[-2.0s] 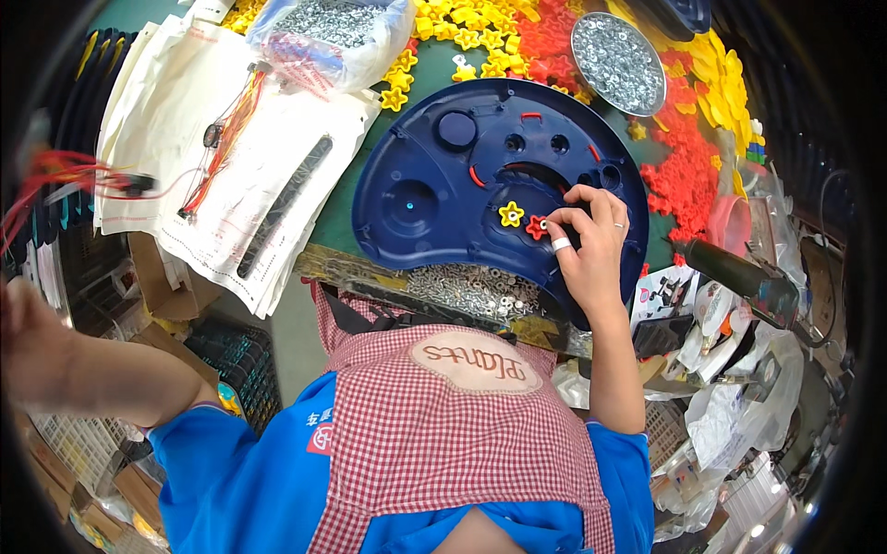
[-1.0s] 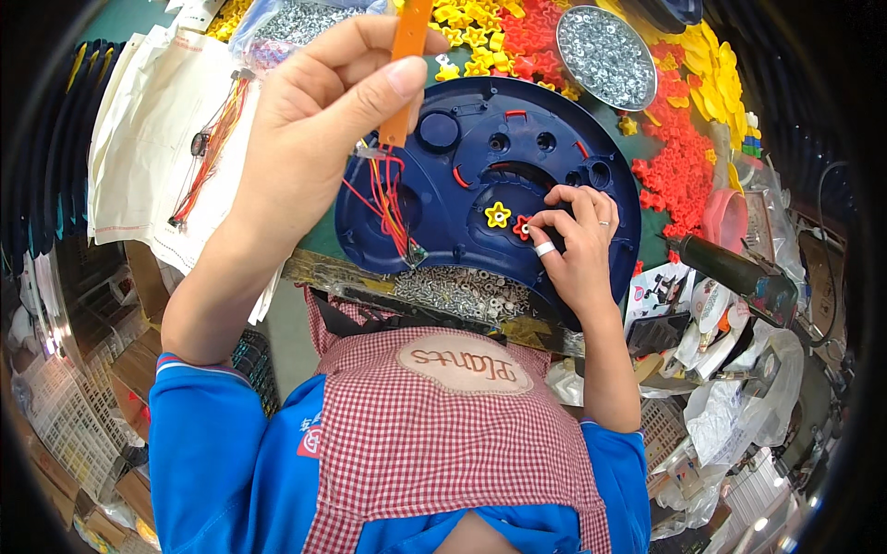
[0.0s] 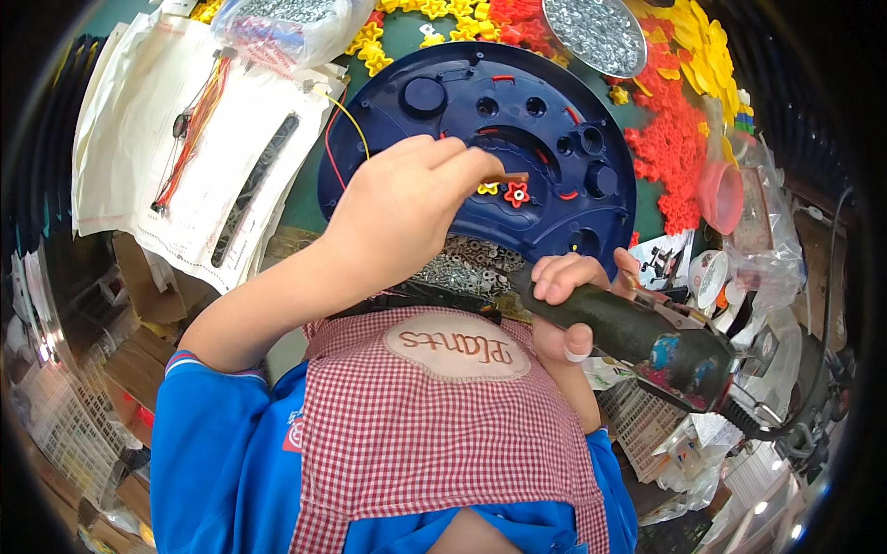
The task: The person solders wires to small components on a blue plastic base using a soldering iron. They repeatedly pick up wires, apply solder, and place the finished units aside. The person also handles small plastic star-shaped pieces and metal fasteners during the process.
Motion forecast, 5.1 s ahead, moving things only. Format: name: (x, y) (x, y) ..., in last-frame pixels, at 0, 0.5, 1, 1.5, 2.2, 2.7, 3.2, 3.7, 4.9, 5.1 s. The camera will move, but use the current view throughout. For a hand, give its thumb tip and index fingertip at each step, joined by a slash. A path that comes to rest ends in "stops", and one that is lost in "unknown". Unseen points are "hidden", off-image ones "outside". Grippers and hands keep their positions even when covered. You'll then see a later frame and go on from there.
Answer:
wire harness with orange circuit board: (353, 159) (358, 216) (358, 222) (361, 196) (405, 146) (407, 145) (406, 153) (410, 173) (410, 156) (425, 174)
dark green electric screwdriver: (631, 332) (627, 337) (646, 330) (674, 318) (680, 279) (673, 262) (688, 264) (698, 295) (624, 313) (635, 309)
left hand: (468, 187)/(491, 172) (463, 244)/(483, 238) (478, 278)/(487, 262) (496, 248)/(497, 234) (478, 190)/(480, 186) (476, 192)/(484, 187) (489, 213)/(491, 202) (512, 255)/(513, 233) (485, 209)/(507, 185) (466, 255)/(481, 238)
right hand: (583, 345)/(631, 235) (573, 365)/(628, 242) (651, 388)/(696, 251) (631, 355)/(667, 203) (618, 290)/(641, 182) (613, 272)/(655, 154) (684, 343)/(715, 157) (705, 381)/(746, 227) (590, 367)/(624, 227) (593, 362)/(626, 221)

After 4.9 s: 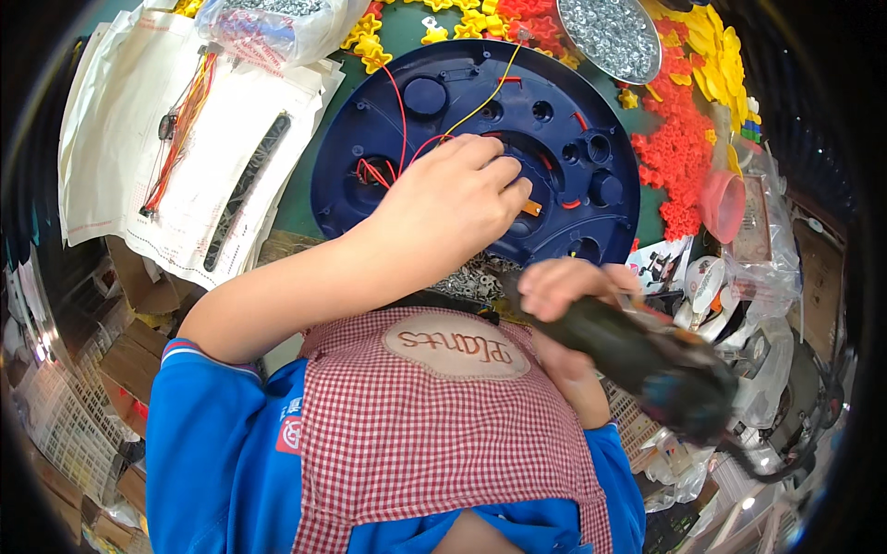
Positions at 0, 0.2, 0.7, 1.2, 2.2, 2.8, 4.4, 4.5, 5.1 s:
wire harness with orange circuit board: (409, 159) (424, 180) (424, 180) (422, 158) (399, 194) (399, 194) (402, 167) (400, 159) (378, 156)
dark green electric screwdriver: (624, 349) (637, 343) (655, 371) (647, 279) (656, 221) (666, 206) (502, 255) (498, 244) (515, 170)
left hand: (485, 215)/(509, 191) (465, 263)/(480, 246) (464, 287)/(478, 272) (471, 258)/(477, 200) (318, 0)/outside (313, 9)/(314, 3) (380, 172)/(370, 158) (378, 156)/(371, 149) (376, 157)/(370, 135)
right hand: (585, 388)/(630, 252) (588, 384)/(631, 244) (634, 443)/(694, 270) (585, 328)/(650, 152) (659, 318)/(686, 63) (670, 304)/(702, 52) (486, 363)/(517, 75) (444, 328)/(490, 83) (409, 226)/(458, 33)

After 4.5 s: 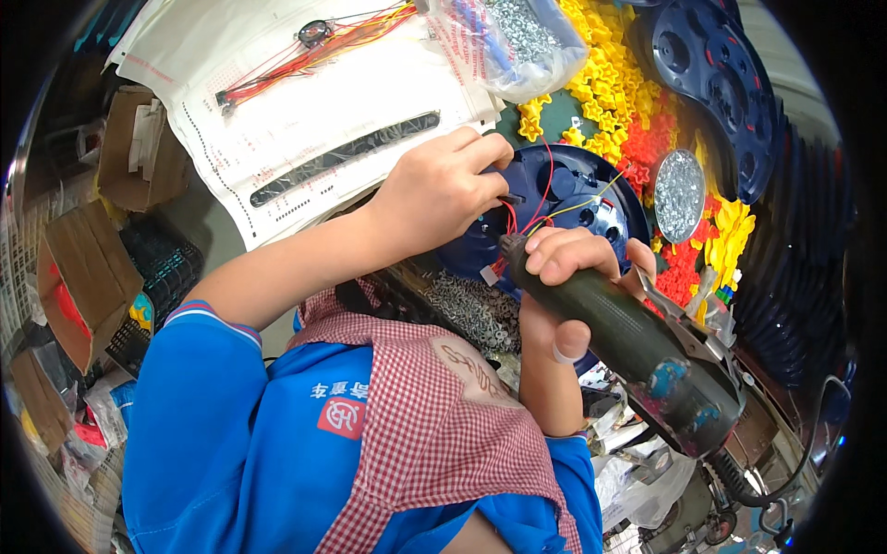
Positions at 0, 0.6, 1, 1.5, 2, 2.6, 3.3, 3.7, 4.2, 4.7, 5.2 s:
wire harness with orange circuit board: (524, 222) (515, 210) (537, 241) (537, 241) (537, 241) (527, 245) (501, 233) (509, 242) (562, 279) (585, 283) (605, 287)
dark green electric screwdriver: (621, 332) (634, 292) (669, 357) (672, 372) (666, 384) (663, 391) (619, 431) (617, 427) (627, 423) (650, 425) (670, 411)
left hand: (491, 201)/(490, 192) (492, 202)/(502, 183) (521, 46)/(507, 34) (516, 46)/(518, 38) (496, 277)/(503, 259) (496, 187)/(519, 172) (488, 185)/(522, 180) (496, 189)/(524, 185) (617, 282)/(634, 274) (611, 268)/(618, 263) (608, 267)/(622, 269)
right hand: (578, 371)/(644, 235) (579, 298)/(626, 174) (646, 413)/(714, 273) (654, 424)/(717, 297) (647, 448)/(722, 321) (654, 436)/(708, 335) (607, 438)/(647, 395) (594, 430)/(643, 385) (604, 426)/(650, 375) (621, 434)/(670, 375) (649, 428)/(693, 366)

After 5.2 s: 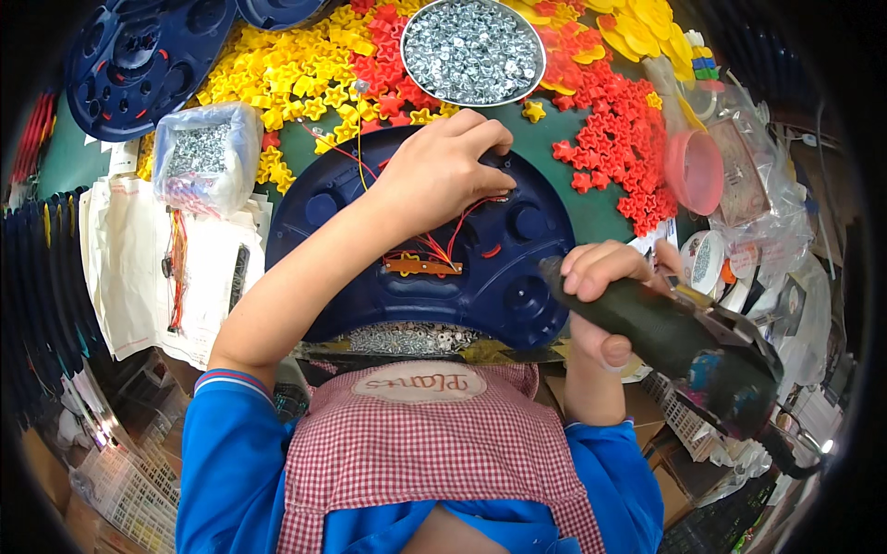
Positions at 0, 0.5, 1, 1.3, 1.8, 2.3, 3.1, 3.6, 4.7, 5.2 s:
dark green electric screwdriver: (658, 332) (664, 74) (702, 185) (683, 274) (676, 277) (677, 279) (681, 257) (691, 248) (637, 230) (721, 313)
left hand: (491, 194)/(507, 181) (497, 139)/(503, 120) (494, 157)/(496, 142) (477, 212)/(487, 192) (483, 216)/(497, 195) (479, 218)/(496, 195) (484, 213)/(493, 200) (493, 216)/(501, 201) (462, 204)/(459, 193) (400, 223)/(420, 200)
right hand: (619, 383)/(674, 227) (602, 49)/(645, 1) (724, 243)/(721, 86) (668, 356)/(710, 152) (671, 346)/(705, 162) (672, 346)/(705, 170) (645, 258)/(682, 143) (682, 291)/(706, 127) (571, 236)/(610, 109) (728, 323)/(754, 212)

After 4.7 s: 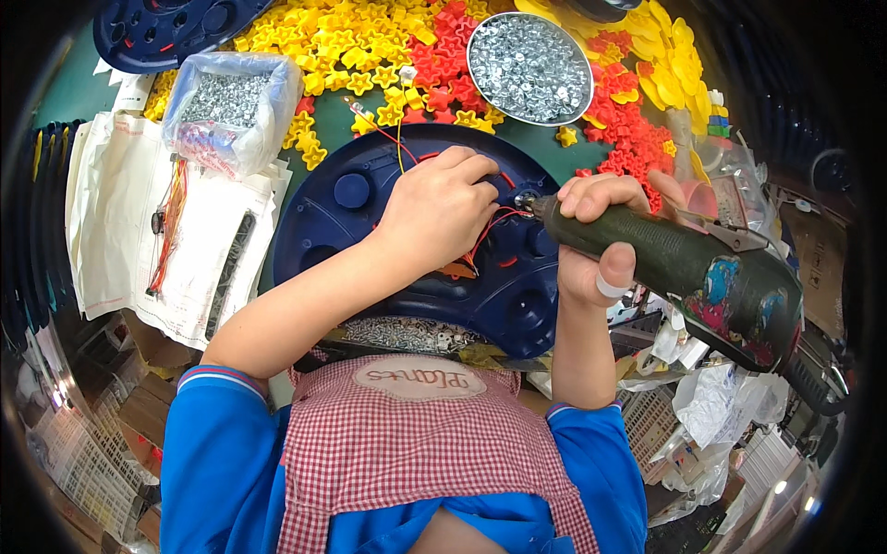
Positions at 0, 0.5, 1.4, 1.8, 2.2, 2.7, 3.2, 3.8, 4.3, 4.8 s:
wire harness with orange circuit board: (474, 249) (474, 249) (469, 219) (475, 219) (470, 224) (447, 224) (437, 235) (432, 230) (428, 232) (469, 215)
dark green electric screwdriver: (672, 266) (712, 343) (684, 300) stops
left hand: (486, 209)/(485, 198) (427, 217)/(452, 198) (497, 230)/(502, 213) (493, 216)/(494, 215) (443, 205)/(446, 184) (412, 214)/(413, 207) (406, 222)/(407, 214) (406, 224)/(400, 219) (411, 211)/(394, 179) (483, 216)/(476, 233)
right hand: (622, 262)/(656, 158) (716, 351)/(747, 264) (504, 204)/(506, 190) (518, 217)/(502, 192) (492, 197)/(475, 181) (442, 204)/(427, 188) (446, 192)/(429, 180) (442, 188)/(409, 177) (443, 206)/(443, 188) (500, 198)/(482, 177)

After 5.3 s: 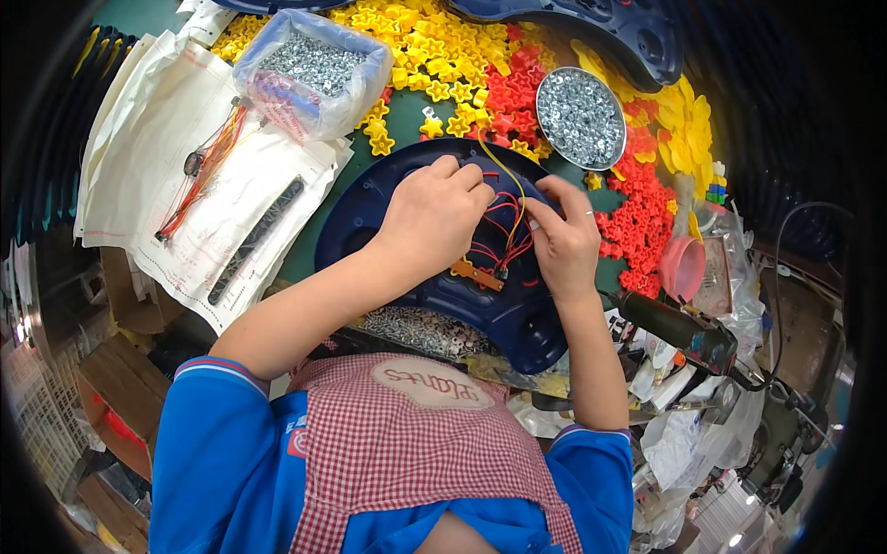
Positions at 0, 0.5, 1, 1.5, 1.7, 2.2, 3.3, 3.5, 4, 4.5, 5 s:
blue plastic base: (457, 238) (457, 238) (457, 238) (457, 238) (457, 238) (457, 238) (368, 108) hidden hidden hidden hidden
wire harness with orange circuit board: (504, 238) (502, 239) (515, 225) (519, 246) (506, 237) (510, 243) (384, 58) hidden hidden hidden hidden
yellow plastic flower piece: hidden hidden hidden hidden hidden hidden hidden hidden (646, 170) (541, 292) (541, 292)
blue plastic base: (277, 6) (277, 6) (277, 6) (277, 6) (277, 6) (277, 6) (277, 6) (277, 6) (277, 6) (277, 6) outside
blue plastic base: (585, 18) (585, 18) (585, 18) (585, 18) (585, 18) (585, 18) (585, 18) (585, 18) (585, 18) (585, 18) outside
left hand: (480, 209)/(483, 195) (483, 211)/(483, 198) (527, 238)/(530, 212) (520, 244)/(512, 238) (475, 231)/(479, 215) (481, 218)/(507, 197) (202, 257)/(206, 236) unknown
right hand: (541, 215)/(533, 197) (521, 208)/(516, 184) (538, 219)/(542, 207) (542, 242)/(538, 226) (555, 233)/(555, 222) (545, 246)/(546, 227) (611, 176)/(620, 167) (611, 174)/(619, 166) (650, 189)/(653, 183) (556, 243)/(562, 241) (622, 77)/(622, 55)

